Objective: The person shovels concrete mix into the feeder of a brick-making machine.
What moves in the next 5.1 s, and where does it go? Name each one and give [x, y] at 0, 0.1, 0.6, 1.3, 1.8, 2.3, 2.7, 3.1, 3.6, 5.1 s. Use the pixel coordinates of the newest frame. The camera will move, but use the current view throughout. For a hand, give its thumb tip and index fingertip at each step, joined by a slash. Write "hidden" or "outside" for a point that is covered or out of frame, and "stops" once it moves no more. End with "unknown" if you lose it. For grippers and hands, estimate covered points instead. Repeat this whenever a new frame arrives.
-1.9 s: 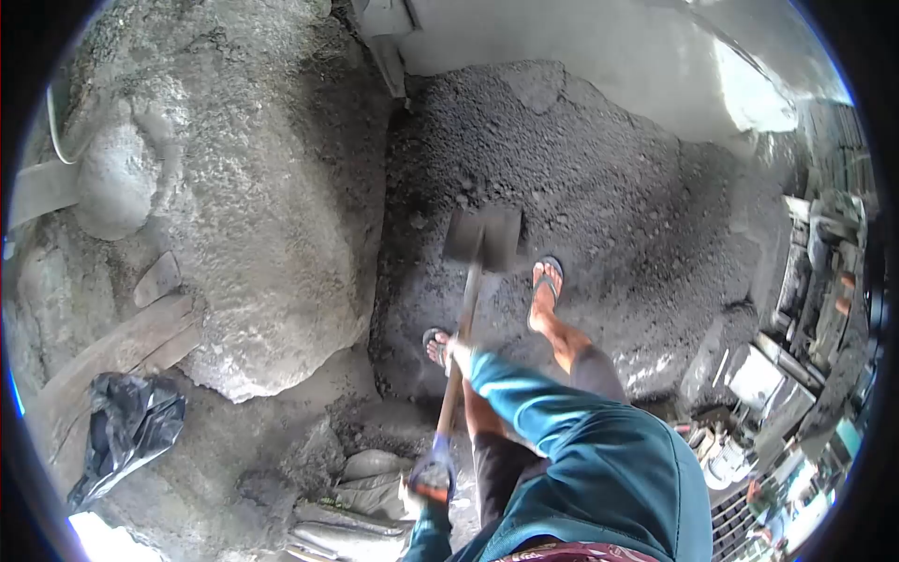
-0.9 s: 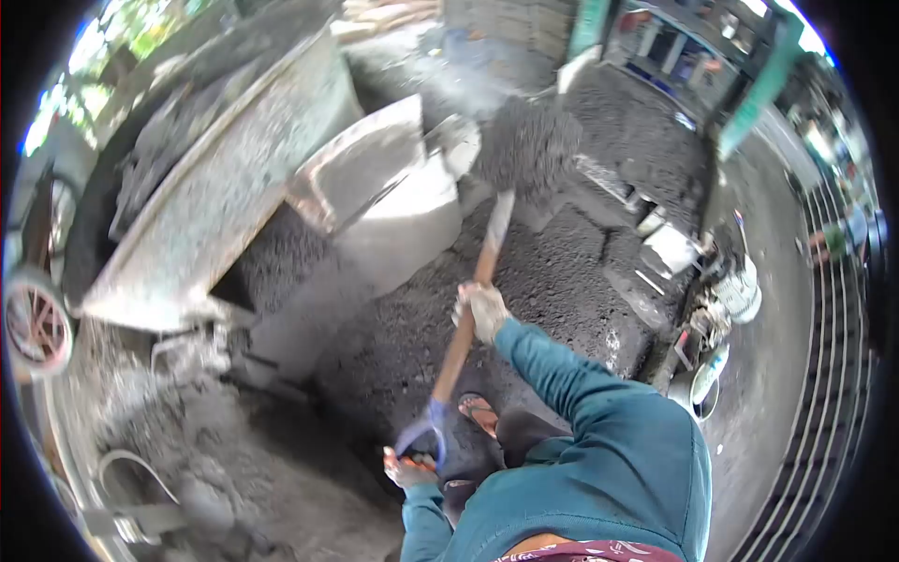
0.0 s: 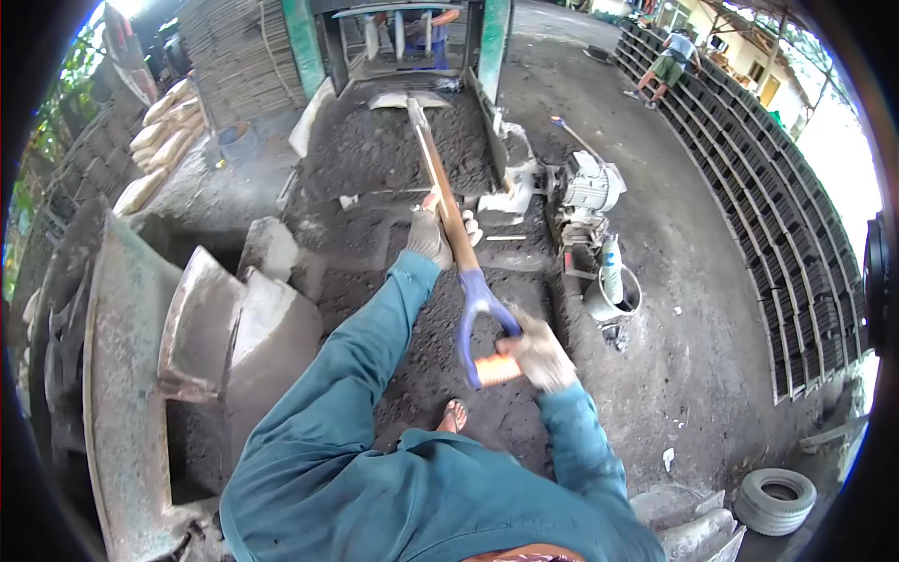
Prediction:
shovel with wooden shaft and blue D-grip: [452, 222] [478, 219] [467, 250] [441, 188] [503, 328] [455, 195] [487, 176] [531, 219] [399, 97] [433, 437]
left hand: [438, 191]/[462, 211] [460, 178]/[482, 194] [465, 211]/[466, 209] [434, 131]/[430, 141] [516, 288]/[511, 291] [459, 151]/[455, 155] [463, 121]/[471, 138] [487, 183]/[525, 204] [392, 133]/[428, 131] [416, 441]/[422, 441]
right hand: [507, 353]/[501, 325] [561, 384]/[553, 360] [579, 410]/[590, 395] [514, 301]/[531, 291] [566, 515]/[562, 507] [514, 322]/[506, 325] [641, 349]/[637, 346] [850, 349]/[851, 343] unknown

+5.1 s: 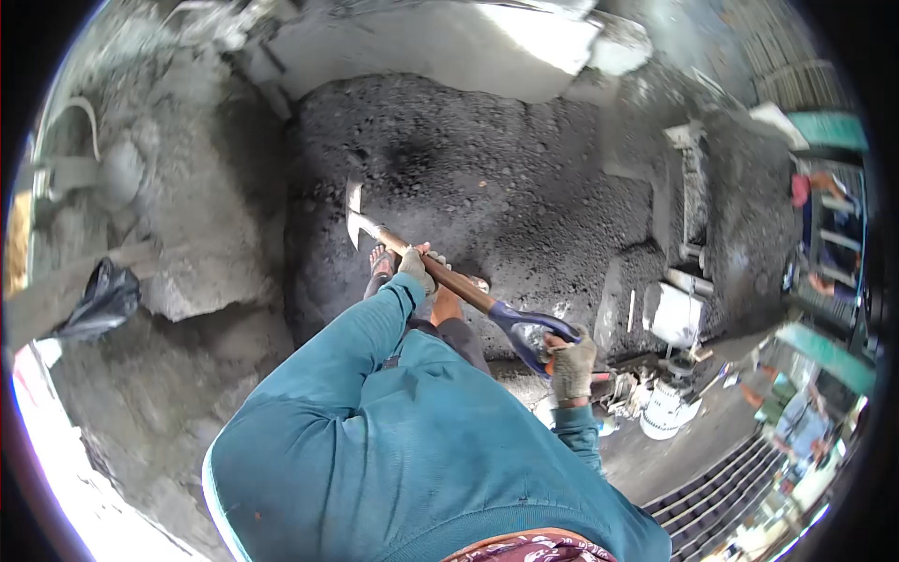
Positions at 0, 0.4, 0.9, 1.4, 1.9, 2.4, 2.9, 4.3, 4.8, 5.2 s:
shovel with wooden shaft and blue D-grip: [438, 273] [332, 249] [398, 269] [443, 290] [435, 284] [432, 288] [428, 287] [453, 320] [492, 297] [425, 341]
left hand: [427, 243]/[427, 250] [330, 230]/[336, 237] [413, 259]/[417, 265] [452, 288]/[454, 294] [446, 283]/[446, 291] [440, 282]/[439, 293] [442, 287]/[438, 292] [460, 323]/[457, 328] [488, 305]/[483, 307] [434, 344]/[435, 346]
right hand: [547, 337]/[555, 329] [392, 265]/[405, 262] [483, 334]/[489, 332] [509, 381]/[507, 385] [504, 360]/[504, 363] [489, 373]/[488, 376] [475, 384]/[471, 389] [420, 420]/[413, 411] [441, 380]/[438, 375] [430, 451]/[430, 448]

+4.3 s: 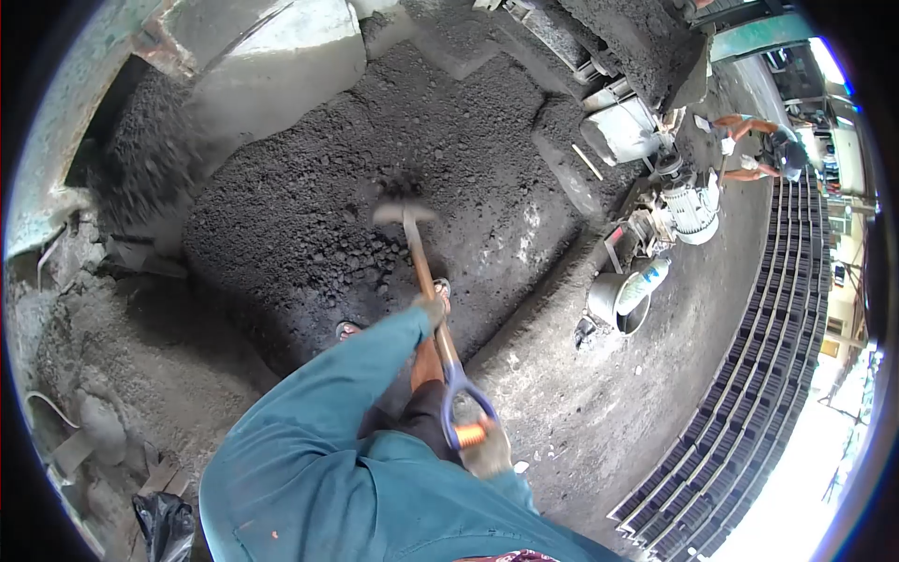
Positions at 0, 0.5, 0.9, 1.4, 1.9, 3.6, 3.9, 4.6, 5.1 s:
shovel with wooden shaft and blue D-grip: [431, 302] [445, 250] [428, 342] [443, 352] [432, 312] [417, 393] [384, 498] [375, 461] [315, 451]
left hand: [445, 300]/[447, 306] [453, 262]/[450, 268] [441, 338]/[443, 339] [443, 349]/[449, 346] [433, 295]/[432, 293] [406, 478]/[407, 473] outside [399, 543]/[402, 540] [370, 516]/[374, 514]
right hand: [482, 415]/[470, 413] [469, 362]/[461, 361] [521, 434]/[519, 430] [557, 396]/[558, 395] [521, 377]/[518, 384] [412, 354]/[413, 344] [372, 478]/[375, 470] [363, 433]/[370, 424] [300, 426]/[300, 410]

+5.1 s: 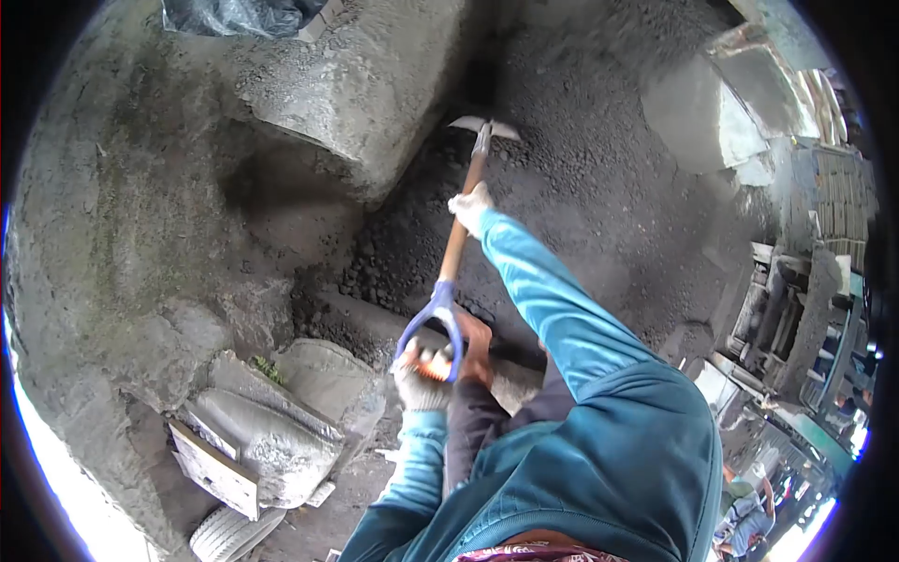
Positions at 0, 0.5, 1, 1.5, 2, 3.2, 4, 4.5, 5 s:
shovel with wooden shaft and blue D-grip: [458, 236] [422, 314] [429, 289] [552, 271] [645, 201] [504, 122] [802, 198] [696, 141] [485, 138]
left hand: [409, 351]/[413, 354] [353, 463]/[360, 464] [363, 413]/[369, 406] [656, 426]/[576, 413] [472, 247]/[477, 265] [407, 137]/[412, 148] [729, 113]/[723, 119] [551, 122]/[565, 142] [390, 176]/[402, 179]
right hand: [452, 205]/[467, 201] [421, 311]/[428, 306] [425, 268]/[431, 269] [511, 241]/[515, 236] [665, 162]/[667, 164] [509, 112]/[508, 115] [811, 216]/[809, 213] [715, 130]/[715, 134] [473, 133]/[475, 138]

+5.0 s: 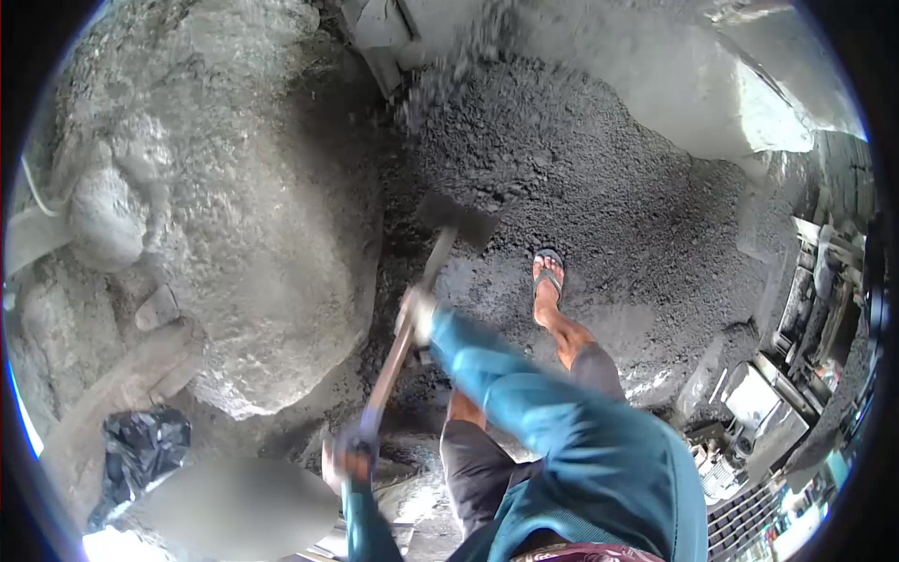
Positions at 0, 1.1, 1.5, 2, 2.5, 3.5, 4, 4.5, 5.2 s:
shovel with wooden shaft and blue D-grip: [410, 320] hidden [482, 380] [458, 323] [603, 353] hidden [752, 543] [791, 493] [792, 498]
left hand: [329, 448]/[340, 444] outside/[720, 561] [345, 463]/[358, 470] [361, 402]/[371, 406] [397, 427]/[407, 444] [788, 519]/[783, 508] outside [796, 500]/[795, 499] unknown

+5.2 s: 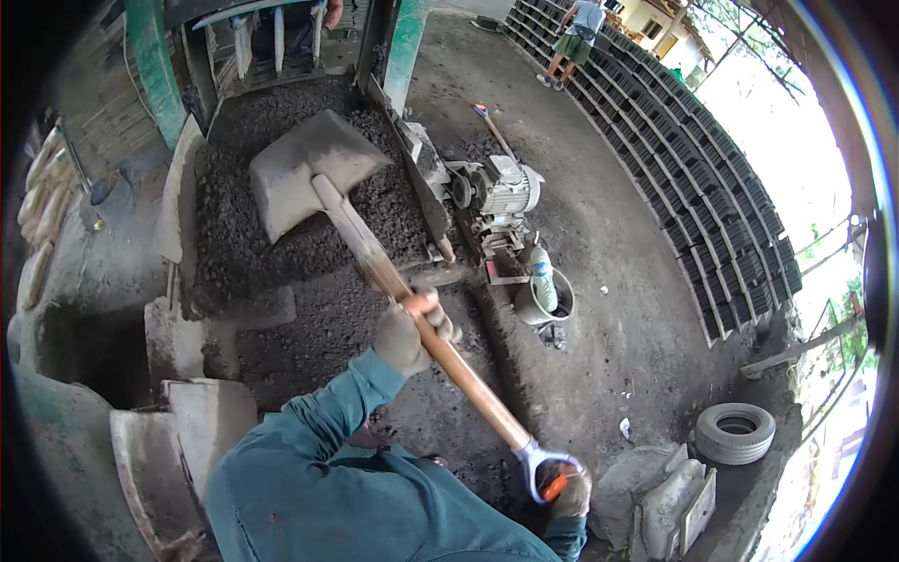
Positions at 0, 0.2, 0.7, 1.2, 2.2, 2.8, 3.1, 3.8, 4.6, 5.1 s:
shovel with wooden shaft and blue D-grip: [428, 332] [469, 374] [423, 307] [478, 377] [503, 356] [381, 227] [411, 405] [446, 547] outside [459, 537]
left hand: [430, 294]/[427, 303] [498, 375]/[494, 373] [419, 261]/[412, 267] [494, 364]/[502, 374] [460, 355]/[506, 350] [329, 182]/[336, 192] [389, 406]/[398, 405] [425, 544]/[429, 543] outside [454, 515]/[452, 513]
right hand: [568, 468]/[560, 465] [578, 509]/[567, 506] [537, 465]/[532, 461] [590, 503]/[586, 499] unknown

